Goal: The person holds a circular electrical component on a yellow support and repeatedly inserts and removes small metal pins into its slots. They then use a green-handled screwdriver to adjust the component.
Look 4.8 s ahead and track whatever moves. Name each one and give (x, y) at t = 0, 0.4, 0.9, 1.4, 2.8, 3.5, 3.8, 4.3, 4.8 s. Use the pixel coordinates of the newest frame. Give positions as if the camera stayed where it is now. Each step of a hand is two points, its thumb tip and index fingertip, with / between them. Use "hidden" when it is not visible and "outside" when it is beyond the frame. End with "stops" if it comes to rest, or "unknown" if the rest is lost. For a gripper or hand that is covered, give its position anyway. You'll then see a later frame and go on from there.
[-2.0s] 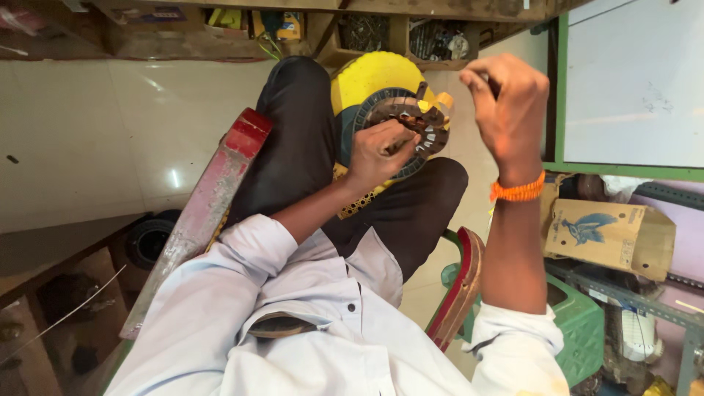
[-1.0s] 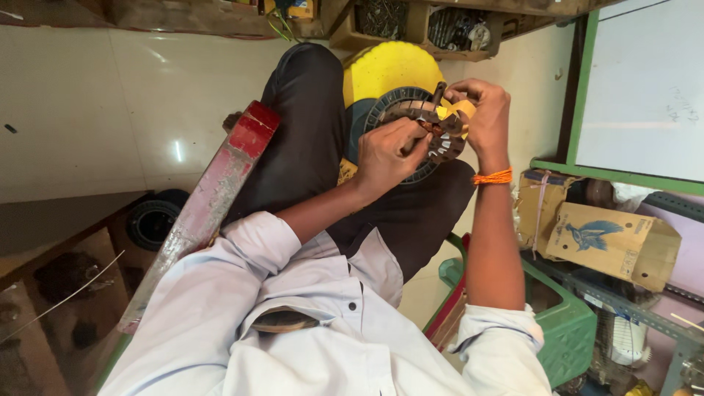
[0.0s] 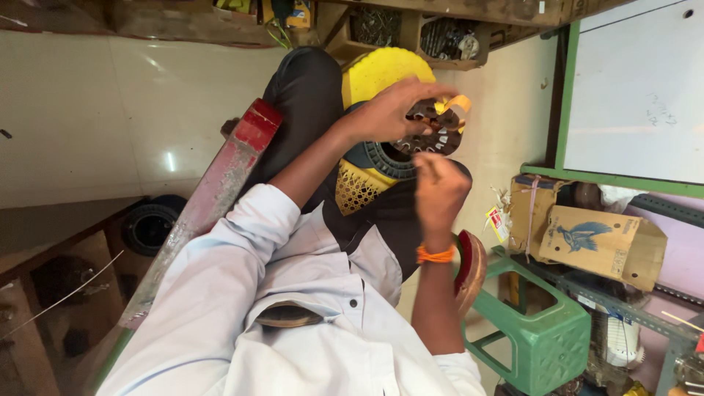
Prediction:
thin copper winding wire: (445, 142) (425, 167) hidden hidden hidden hidden hidden hidden (462, 135)
left hand: (426, 134)/(450, 91) (420, 164)/(424, 156) (424, 134)/(419, 132) (425, 133)/(423, 127) (416, 157)/(427, 147) (430, 134)/(426, 132) (430, 133)/(426, 124) (420, 135)/(453, 73) (424, 137)/(450, 69)
right hand: (424, 157)/(424, 154) (423, 181)/(427, 173) (465, 77)/(465, 72) (462, 88)/(460, 85) (422, 165)/(423, 158) (472, 82)/(477, 77) (462, 96)/(459, 90) (452, 121)/(455, 120) (469, 139)/(469, 138)

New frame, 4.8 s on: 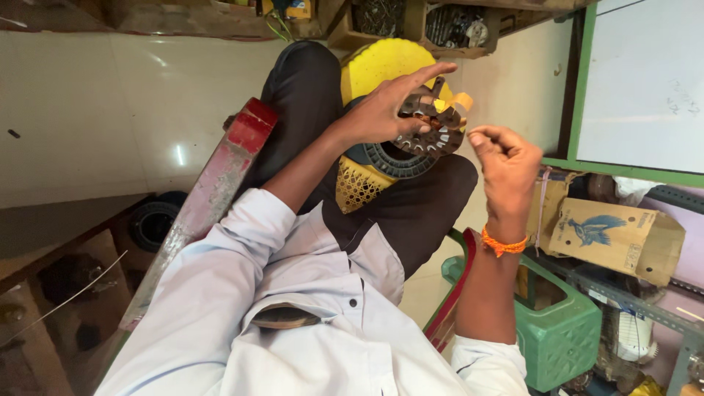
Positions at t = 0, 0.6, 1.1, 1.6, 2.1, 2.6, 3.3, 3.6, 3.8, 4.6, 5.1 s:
thin copper winding wire: (464, 132) hidden hidden hidden hidden hidden (489, 129) (450, 150) (432, 158) hidden hidden
left hand: (425, 133)/(452, 63) (428, 134)/(454, 70) (420, 183)/(418, 163) (430, 140)/(423, 132) (432, 144)/(424, 135) (421, 131)/(412, 130) (430, 133)/(460, 85) (429, 134)/(460, 78) (427, 136)/(459, 85) (432, 134)/(466, 59) (426, 133)/(461, 65)
right hand: (472, 136)/(472, 135) (434, 149)/(433, 144) (416, 192)/(420, 190) (491, 69)/(495, 72) (470, 72)/(473, 75) (459, 86)/(457, 83) (521, 129)/(517, 138) (449, 154)/(452, 153) (439, 159)/(443, 158) (497, 137)/(488, 138) (413, 184)/(414, 175)

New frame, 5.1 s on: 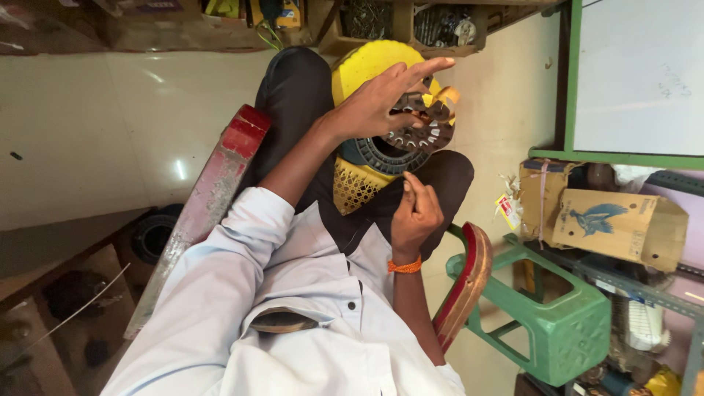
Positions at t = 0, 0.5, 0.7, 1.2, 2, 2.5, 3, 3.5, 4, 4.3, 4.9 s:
thin copper winding wire: hidden hidden hidden hidden (456, 107) (440, 131) (421, 161) (437, 138) (450, 119) (458, 109) hidden
left hand: (419, 129)/(448, 60) (417, 157)/(417, 149) (421, 141)/(419, 136) (414, 128)/(410, 125) (423, 125)/(450, 45) (423, 131)/(454, 71) (422, 152)/(420, 143) (423, 124)/(417, 123) (419, 120)/(436, 87) (424, 125)/(454, 49) (425, 129)/(454, 85)
right hand: (409, 181)/(409, 172) (438, 171)/(433, 162) (450, 105)/(449, 100) (449, 91)/(442, 87) (468, 105)/(467, 104) (411, 153)/(412, 147) (427, 168)/(430, 161) (456, 72)/(454, 66) (458, 110)/(457, 105) (466, 111)/(464, 109) (429, 145)/(428, 137)

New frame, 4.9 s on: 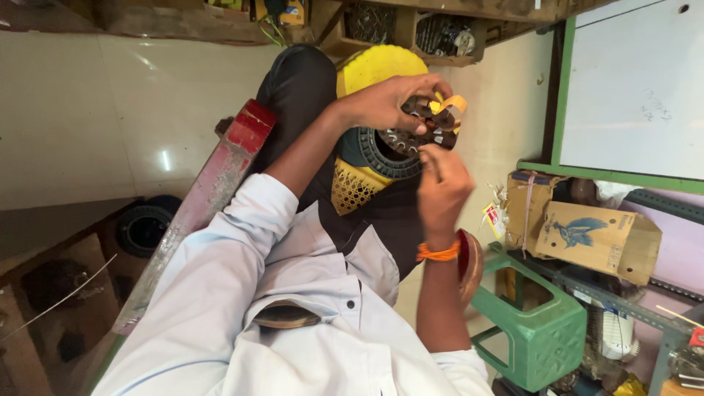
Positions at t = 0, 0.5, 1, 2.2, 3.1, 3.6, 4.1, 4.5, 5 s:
thin copper winding wire: hidden hidden hidden (464, 126) hidden hidden (440, 158) (453, 152) hidden
left hand: (426, 136)/(457, 96) (418, 160)/(420, 150) (429, 137)/(425, 132) (427, 134)/(462, 63) (418, 137)/(449, 63) (424, 152)/(441, 131) (428, 163)/(430, 154) (432, 156)/(433, 148) (418, 154)/(420, 146)
right hand: (430, 152)/(429, 144) (419, 175)/(423, 172) (447, 104)/(460, 102) (475, 128)/(475, 129) (463, 124)/(459, 126) (419, 165)/(417, 154) (449, 161)/(455, 154) (467, 149)/(472, 144) (521, 136)/(524, 133)

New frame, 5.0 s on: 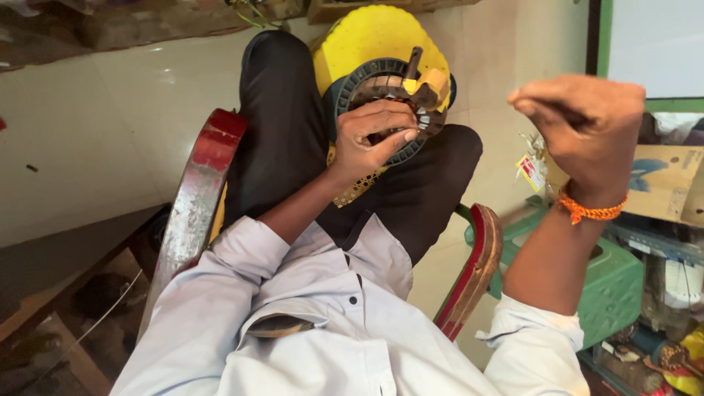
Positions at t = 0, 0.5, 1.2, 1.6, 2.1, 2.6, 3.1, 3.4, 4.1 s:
circular slotted motor stator with shaft: (407, 110) (408, 106) (407, 109) (410, 105) (404, 105) (403, 112) (393, 109) (399, 109) (403, 113)
tan flexible guide strip: (436, 80) (441, 81) (438, 82) (436, 74) (429, 78) (426, 94) (429, 90) (432, 95) (437, 112)
left hand: (410, 133)/(411, 123) (409, 117)/(407, 111) (410, 117)/(407, 108) (398, 111)/(396, 102) (400, 118)/(419, 25) (403, 129)/(410, 43) (397, 121)/(386, 31) (398, 122)/(388, 35) (407, 130)/(404, 39)
right hand: (526, 97)/(530, 93) (467, 23)/(467, 23) (466, 34)/(465, 36) (423, 73)/(428, 71) (432, 84)/(434, 68) (475, 153)/(492, 125) (426, 106)/(434, 64) (431, 101)/(440, 79) (434, 115)/(449, 113)

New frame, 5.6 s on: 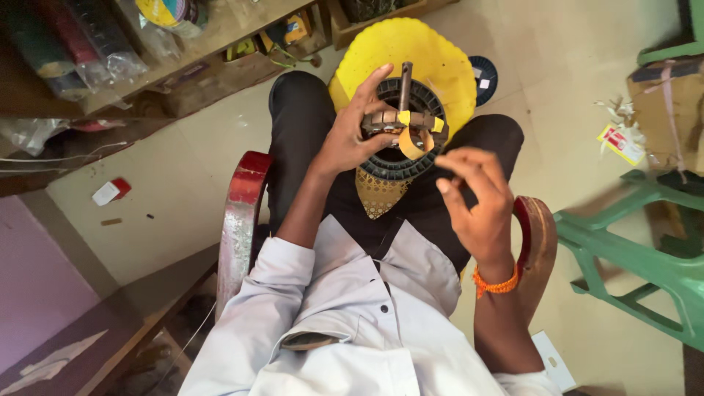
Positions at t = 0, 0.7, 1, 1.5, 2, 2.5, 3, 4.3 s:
circular slotted motor stator with shaft: (404, 123) (396, 145) (408, 161) (412, 152) (406, 137) (412, 122) (437, 132) (435, 109)
tan flexible guide strip: (412, 146) (405, 175) (409, 186) (423, 187) (424, 178) (425, 142) (460, 150) (504, 109)
left hand: (400, 141)/(383, 68) (389, 150)/(386, 84) (391, 166)/(431, 127) (403, 162)/(420, 139) (407, 150)/(419, 124) (418, 142)/(426, 109) (450, 149)/(443, 130) (443, 113)/(430, 88)
right hand: (442, 174)/(444, 155) (417, 180)/(412, 175) (420, 178)/(415, 185) (431, 189)/(428, 197) (426, 195)/(441, 161) (419, 155)/(443, 140) (470, 153)/(486, 148) (510, 139)/(508, 128)

